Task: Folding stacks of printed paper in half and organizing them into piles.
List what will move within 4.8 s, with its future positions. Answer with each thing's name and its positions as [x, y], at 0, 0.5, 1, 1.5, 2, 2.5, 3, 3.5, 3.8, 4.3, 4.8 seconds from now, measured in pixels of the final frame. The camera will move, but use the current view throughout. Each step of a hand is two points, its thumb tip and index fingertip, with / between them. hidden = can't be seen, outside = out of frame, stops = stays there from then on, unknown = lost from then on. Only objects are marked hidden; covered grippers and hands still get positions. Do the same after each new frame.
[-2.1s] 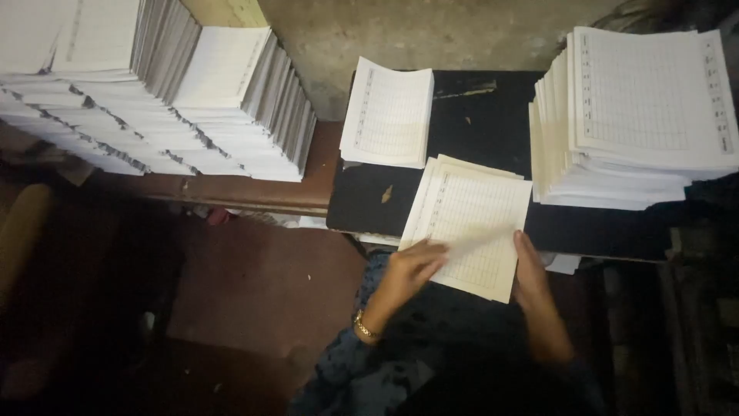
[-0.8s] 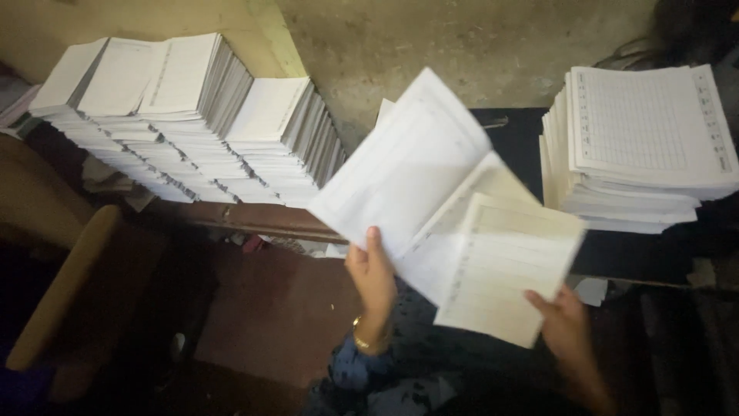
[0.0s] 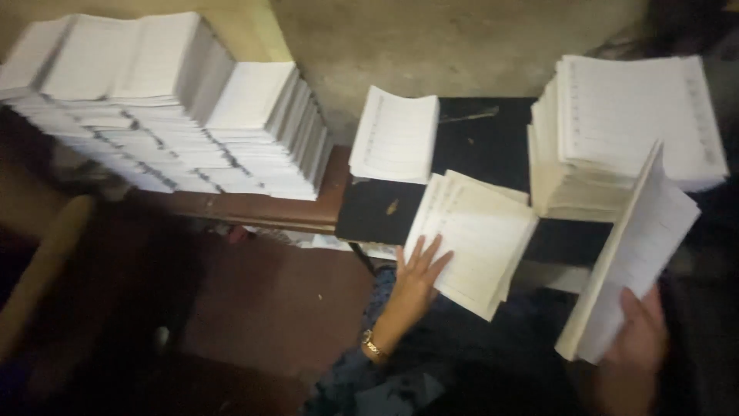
bundle of folded printed sheets: [629, 254] [477, 243] [477, 241] [469, 235] [464, 216] [477, 227] [513, 249] [624, 282] [518, 268] [516, 260] [488, 252]
left hand: [428, 285]/[451, 253] [431, 317]/[399, 244] [455, 289]/[461, 266] [428, 256]/[411, 238] [406, 237]/[403, 219] [427, 250]/[433, 264] [387, 236]/[382, 224] [450, 287]/[456, 260] [441, 253]/[422, 226] [436, 264]/[425, 224] [459, 291]/[463, 266]
right hand: [622, 293]/[639, 264] [502, 261]/[513, 244] [510, 245]/[516, 232] [489, 259]/[512, 234] [501, 265]/[506, 238] [529, 270]/[523, 255] [574, 293]/[579, 275] [642, 308]/[656, 284] [553, 291]/[551, 281] [552, 273]/[553, 267] [519, 259]/[524, 249]

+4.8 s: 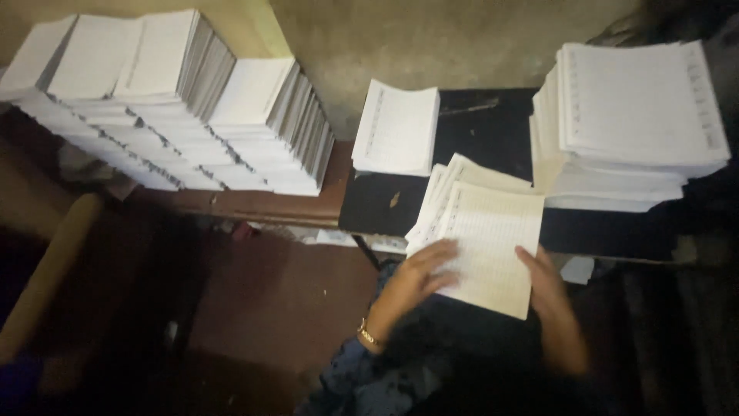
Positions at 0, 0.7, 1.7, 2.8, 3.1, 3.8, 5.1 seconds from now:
left hand: [456, 280]/[460, 256] [455, 296]/[460, 265] [396, 226]/[395, 250] [453, 306]/[459, 269] [450, 290]/[453, 270] [437, 270]/[438, 267] [426, 257]/[423, 251]
right hand: [516, 250]/[521, 241] [523, 242]/[526, 239] [527, 276]/[544, 253] [500, 258]/[516, 239] [503, 250]/[514, 237] [515, 244]/[513, 242] [515, 259]/[522, 242]

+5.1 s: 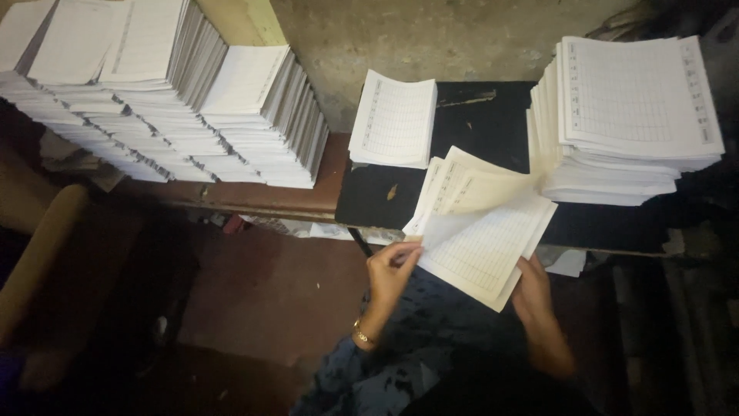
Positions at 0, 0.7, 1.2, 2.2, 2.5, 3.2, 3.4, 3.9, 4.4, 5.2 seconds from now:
bundle of folded printed sheets: [483, 233] [478, 233] [478, 220] [475, 233] [478, 233] [479, 233] [478, 232] [525, 231] [477, 232] [476, 230]
left hand: [424, 251]/[421, 245] [407, 237]/[397, 231] [384, 231]/[391, 235] [412, 245]/[414, 222] [468, 306]/[473, 274] [445, 279]/[457, 243] [421, 249]/[431, 231] [398, 232]/[400, 253] [428, 255]/[440, 233] [445, 264]/[446, 259]
right hand: [512, 253]/[518, 237] [508, 262]/[524, 247] [520, 266]/[523, 243] [507, 249]/[520, 234] [519, 252]/[516, 243] [504, 256]/[508, 243] [494, 262]/[505, 243] [567, 270]/[578, 253] [503, 256]/[517, 237] [514, 249]/[512, 239]

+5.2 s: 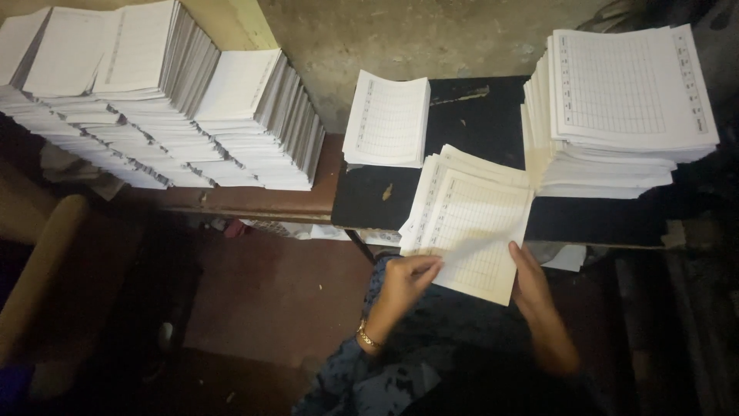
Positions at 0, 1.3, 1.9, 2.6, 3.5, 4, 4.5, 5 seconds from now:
bundle of folded printed sheets: [473, 229] [483, 230] [549, 229] [479, 233] [481, 183] [476, 182] [472, 179] [471, 172]
left hand: [443, 264]/[444, 260] [401, 238]/[387, 250] [462, 283]/[463, 265] [455, 216]/[412, 186] [457, 201]/[419, 150] [451, 223]/[413, 151] [446, 185]/[419, 159] [460, 198]/[420, 155]
right hand: [512, 247]/[510, 236] [512, 258]/[523, 258] [575, 252]/[578, 251] [498, 266]/[545, 243] [495, 205]/[542, 169] [506, 203]/[530, 171] [507, 191]/[507, 180] [504, 187]/[513, 167]

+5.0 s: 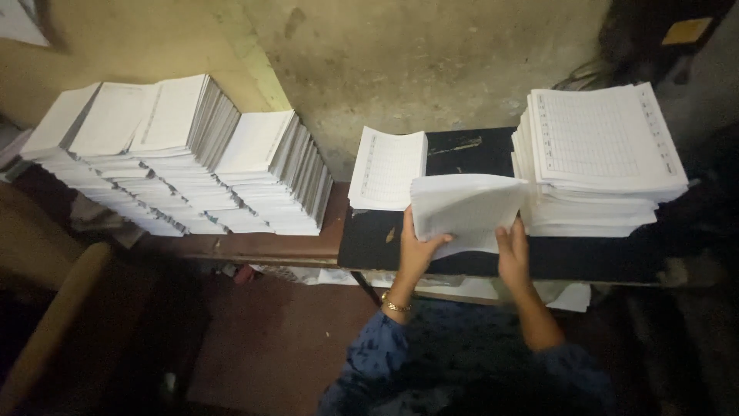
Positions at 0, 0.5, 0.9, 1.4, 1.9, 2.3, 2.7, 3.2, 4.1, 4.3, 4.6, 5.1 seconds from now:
bundle of folded printed sheets: [465, 213] [470, 217] [477, 252] [472, 263] [474, 259] [472, 254] [470, 253] [470, 256] [473, 258] [470, 274] [467, 283] [486, 225]
left hand: [456, 237]/[418, 199] [449, 227]/[426, 206] [437, 255]/[432, 255] [436, 266]/[432, 268] [437, 262]/[433, 264] [437, 261]/[434, 263] [435, 280]/[432, 280] [431, 298]/[432, 298] [441, 262]/[439, 273] [443, 280]/[442, 289] [429, 276]/[435, 271] [430, 237]/[433, 224]
right hand: [497, 226]/[505, 207] [495, 226]/[499, 221] [507, 257]/[514, 252] [521, 269]/[542, 256] [425, 255]/[412, 246] [424, 250]/[410, 245] [422, 246]/[408, 241] [420, 216]/[407, 212] [422, 203]/[411, 199] [435, 213]/[428, 203] [507, 297]/[512, 291] [517, 239]/[522, 234]

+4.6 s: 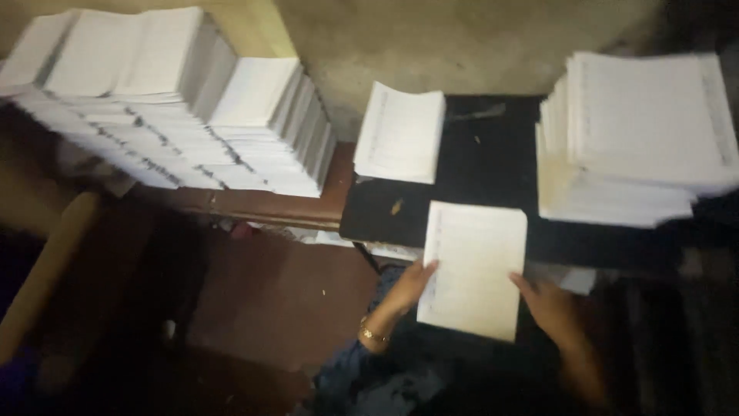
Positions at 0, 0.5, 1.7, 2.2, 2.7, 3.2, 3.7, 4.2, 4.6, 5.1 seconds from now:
bundle of folded printed sheets: [473, 269] [504, 213] [486, 247] [488, 245] [486, 243] [486, 246] [478, 261] [486, 240] [503, 198] [430, 153]
left hand: [436, 261]/[441, 255] [442, 223]/[446, 208] [447, 257]/[446, 270] [445, 260]/[445, 265] [450, 262]/[451, 271] [427, 264]/[437, 289] [449, 270]/[447, 260] [433, 249]/[436, 243] [445, 221]/[448, 210] [387, 164]/[380, 156]
right hand: [514, 287]/[520, 279] [534, 230]/[539, 224] [435, 256]/[420, 248] [433, 226]/[420, 221] [442, 186]/[430, 181] [447, 183]/[435, 174] [542, 241]/[543, 247] [502, 268]/[511, 272] [519, 223]/[530, 216] [450, 174]/[477, 156]

